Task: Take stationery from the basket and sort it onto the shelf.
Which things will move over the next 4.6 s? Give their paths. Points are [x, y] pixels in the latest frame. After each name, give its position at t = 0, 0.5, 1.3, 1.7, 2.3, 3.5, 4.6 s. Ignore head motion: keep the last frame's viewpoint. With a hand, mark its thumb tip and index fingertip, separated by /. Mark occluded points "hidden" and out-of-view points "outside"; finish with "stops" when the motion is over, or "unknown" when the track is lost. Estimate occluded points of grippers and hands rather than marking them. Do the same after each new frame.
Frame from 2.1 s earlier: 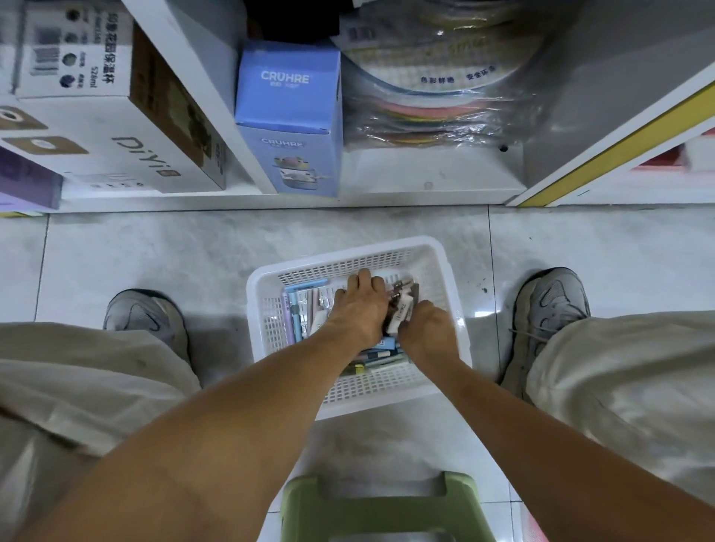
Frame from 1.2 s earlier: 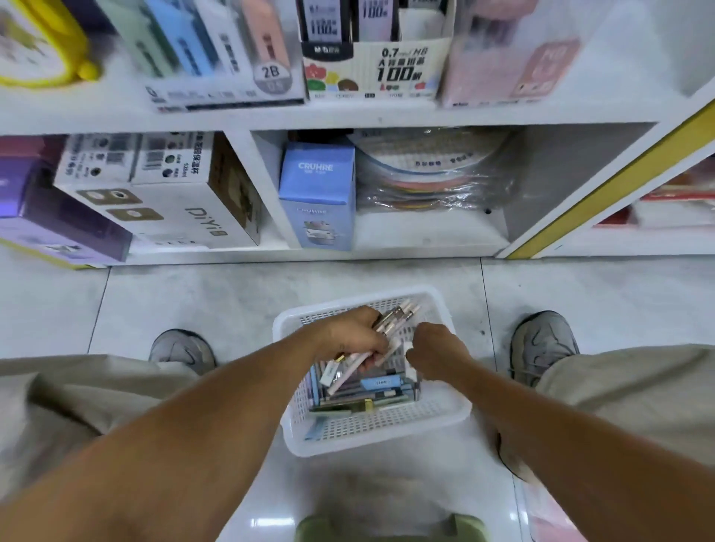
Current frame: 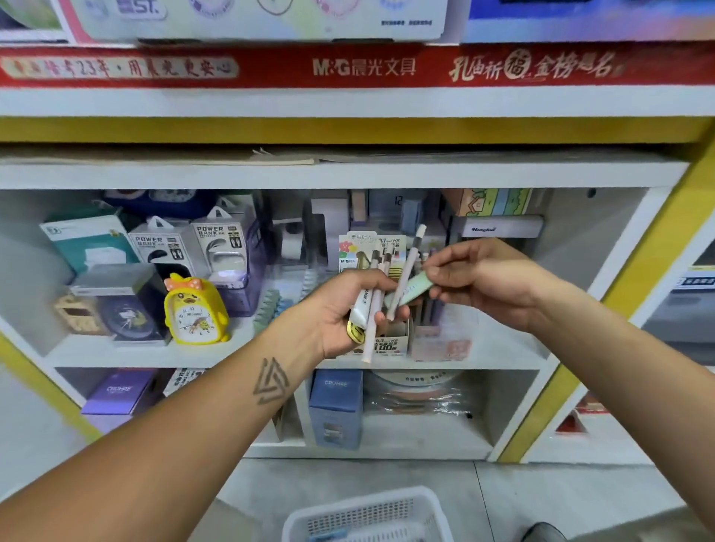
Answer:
bunch of pale pink mechanical pencils: [378, 302] [334, 307] [280, 267] [214, 275] [191, 293] [327, 288] [407, 277]
pale green eraser: [416, 287] [368, 287] [348, 278] [294, 275] [273, 283] hidden hidden
pale pink mechanical pencil: hidden hidden hidden hidden hidden [395, 262] [457, 276]
yellow pencil lead case: [357, 313] [323, 314] hidden hidden hidden [313, 299] [389, 296]
left hand: [395, 294]/[406, 288] [357, 297]/[372, 290] [306, 263]/[307, 256] [235, 265]/[234, 258] [210, 271]/[211, 264] [353, 274]/[362, 276] [423, 273]/[432, 278]
right hand: [427, 280]/[422, 273] [386, 270]/[380, 266] [360, 261]/[364, 258] [304, 267]/[300, 255] [284, 272]/[278, 273] [428, 227]/[426, 221] [467, 257]/[467, 258]

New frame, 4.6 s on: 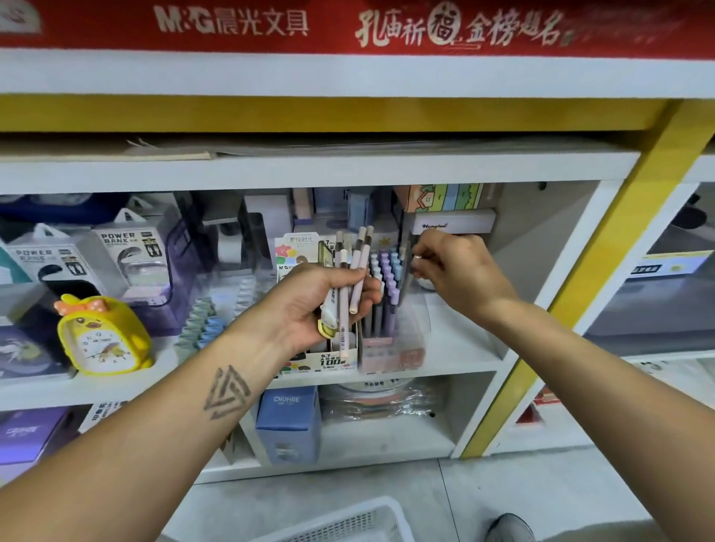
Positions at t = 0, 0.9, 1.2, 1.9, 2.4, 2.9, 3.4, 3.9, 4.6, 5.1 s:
bunch of pale pink mechanical pencils: [349, 285] [350, 294] [345, 300] [346, 297] [350, 305] [348, 295] [360, 302] [343, 282] [356, 283] [364, 286]
pale pink mechanical pencil: hidden [366, 285] [394, 271] [403, 287] hidden hidden hidden hidden hidden hidden
pale pink mechanical pencil: hidden hidden hidden [361, 269] [373, 277] [409, 287] hidden hidden hidden hidden
pale pink mechanical pencil: hidden hidden hidden hidden hidden hidden hidden [415, 276] [410, 297] hidden
yellow pencil lead case: [328, 308] [326, 302] [323, 307] [323, 306] [328, 301] [324, 297] [331, 301] [319, 291] [326, 292] [330, 298]
left hand: [367, 281]/[377, 285] [373, 292]/[384, 295] [370, 293]/[380, 297] [359, 293]/[369, 289] [371, 291]/[387, 292] [357, 290]/[373, 282] [383, 298]/[395, 291] [364, 280]/[365, 277] [361, 296]/[376, 284] [376, 302]/[384, 282]
right hand: [416, 257]/[416, 259] [392, 234]/[388, 227] [414, 229]/[412, 224] [410, 262]/[413, 266] [392, 239]/[389, 238] [421, 260]/[424, 256] [393, 247]/[392, 246] [429, 234]/[431, 230] [415, 265]/[415, 267] [409, 267]/[408, 274]

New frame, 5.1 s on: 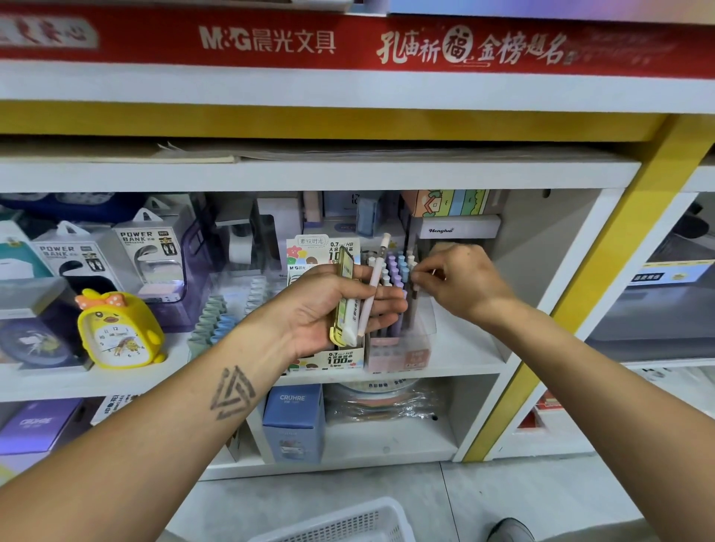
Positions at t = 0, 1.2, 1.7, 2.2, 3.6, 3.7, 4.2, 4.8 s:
bunch of pale pink mechanical pencils: [373, 286] [414, 299] hidden hidden hidden hidden hidden hidden
white eraser: [351, 320] [353, 300] [330, 256] [263, 287] [248, 292] hidden hidden hidden
yellow pencil lead case: [341, 297] [334, 288] [302, 268] [153, 308] [224, 322] [224, 321] [196, 300] [341, 270]
left hand: [385, 302]/[393, 282] [369, 277]/[384, 261] [315, 232]/[335, 226] [171, 249]/[183, 277] [200, 347]/[209, 346] [199, 349]/[208, 346] [207, 260]/[238, 282] [293, 291]/[300, 279]
right hand: [416, 269]/[415, 276] [419, 287]/[415, 292] [339, 279]/[335, 264] [283, 273]/[273, 266] [267, 316]/[259, 317] [267, 317]/[258, 318] [249, 283]/[249, 284] [368, 265]/[369, 244]

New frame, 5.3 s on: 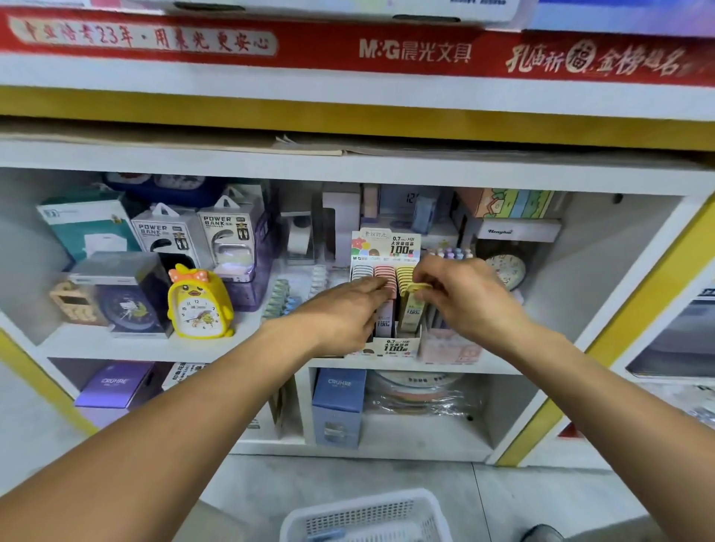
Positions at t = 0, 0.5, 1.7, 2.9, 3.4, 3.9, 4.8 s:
bunch of blue mechanical pencils: hidden hidden outside outside outside [365, 531] [366, 419]
gray mechanical pencil: hidden hidden hidden outside outside [415, 535] [421, 424]
white eraser: hidden hidden hidden hidden hidden [377, 533] [394, 403]
yellow pencil lead cases: hidden hidden outside hidden hidden outside [374, 493]
left hand: [375, 310]/[394, 280] [367, 311]/[383, 302] outside outside outside outside [411, 437]/[411, 413]
right hand: [417, 294]/[417, 285] [429, 310]/[413, 306] outside outside outside outside [418, 427]/[418, 419]

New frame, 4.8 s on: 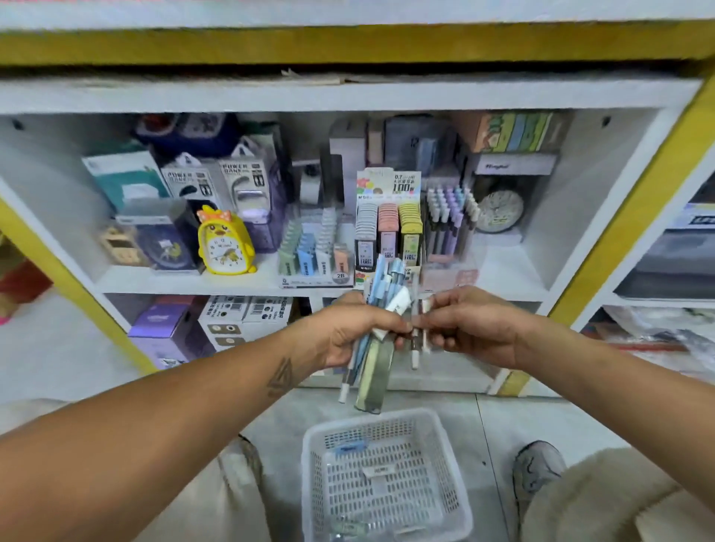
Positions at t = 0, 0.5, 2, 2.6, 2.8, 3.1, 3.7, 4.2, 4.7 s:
bunch of blue mechanical pencils: [369, 318] [349, 270] [244, 217] [249, 223] [252, 221] [262, 219] [323, 206] [372, 213] [379, 216]
gray mechanical pencil: [416, 324] [392, 277] [282, 231] [287, 236] [290, 235] [302, 234] [378, 173] [461, 201] [439, 230]
white eraser: [426, 310] [410, 259] [337, 216] [333, 232] hidden hidden hidden hidden hidden
white eraser: [393, 310] [375, 255] [264, 209] [270, 216] [273, 215] [284, 212] [340, 193] [389, 199] [395, 204]
yellow pencil lead cases: [375, 371] [361, 321] [255, 257] [260, 263] [262, 262] [273, 259] [342, 238] [392, 244] [396, 247]
left hand: [407, 333]/[408, 319] [392, 282]/[392, 265] [280, 229]/[281, 224] [287, 236]/[287, 232] [291, 236]/[292, 231] [302, 234]/[304, 227] [360, 209]/[363, 209] [411, 215]/[409, 214] [418, 219]/[416, 220]
right hand: [412, 325]/[413, 319] [400, 263]/[394, 257] [339, 203]/[333, 199] [341, 230]/[333, 231] [339, 229]/[333, 229] [323, 217]/[320, 221] [416, 179]/[406, 171] [474, 176]/[469, 163] [443, 223]/[439, 217]

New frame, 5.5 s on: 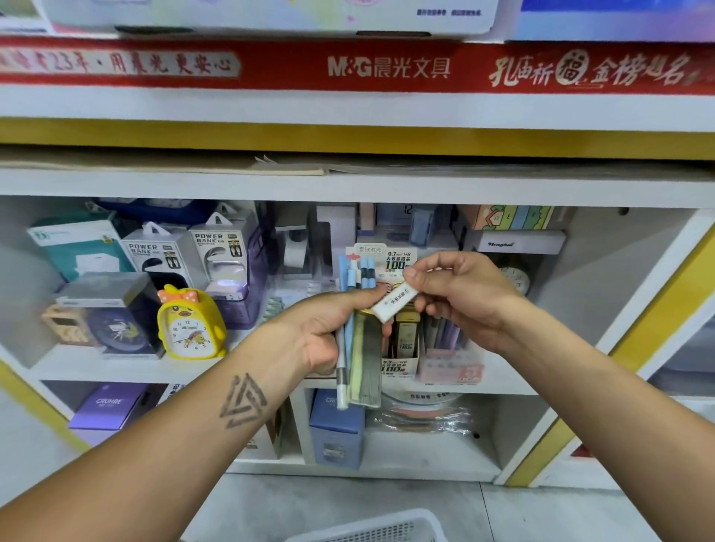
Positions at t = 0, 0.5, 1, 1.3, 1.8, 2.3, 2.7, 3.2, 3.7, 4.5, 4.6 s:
bunch of blue mechanical pencils: [350, 318] [262, 300] [196, 308] [198, 310] [219, 311] [230, 315] [306, 313] [340, 311] [356, 327] [381, 330] [389, 331]
white eraser: [394, 301] [357, 312] [313, 309] [322, 294] [314, 306] hidden hidden hidden hidden hidden hidden
yellow pencil lead cases: [366, 358] [279, 335] [209, 345] [210, 348] [228, 350] [241, 352] [332, 346] [413, 321] [406, 335] hidden hidden
blue mechanical pencil: hidden hidden hidden hidden hidden hidden hidden hidden [380, 315] [490, 292] [480, 302]
left hand: [394, 296]/[399, 304] [299, 278]/[294, 286] [235, 282]/[235, 289] [241, 285]/[239, 292] [256, 286]/[255, 295] [269, 290]/[277, 299] [331, 289]/[341, 296] [367, 288]/[369, 295] [398, 311]/[401, 321] [415, 309]/[413, 317] [422, 312]/[421, 318]
right hand: [407, 281]/[407, 279] [369, 297]/[370, 294] [327, 291]/[324, 291] [325, 275]/[322, 275] [321, 309]/[312, 307] [236, 320]/[259, 297] [328, 338]/[320, 318] [419, 301]/[415, 292] [400, 283]/[400, 286] [497, 252]/[502, 245] [491, 264]/[495, 261]

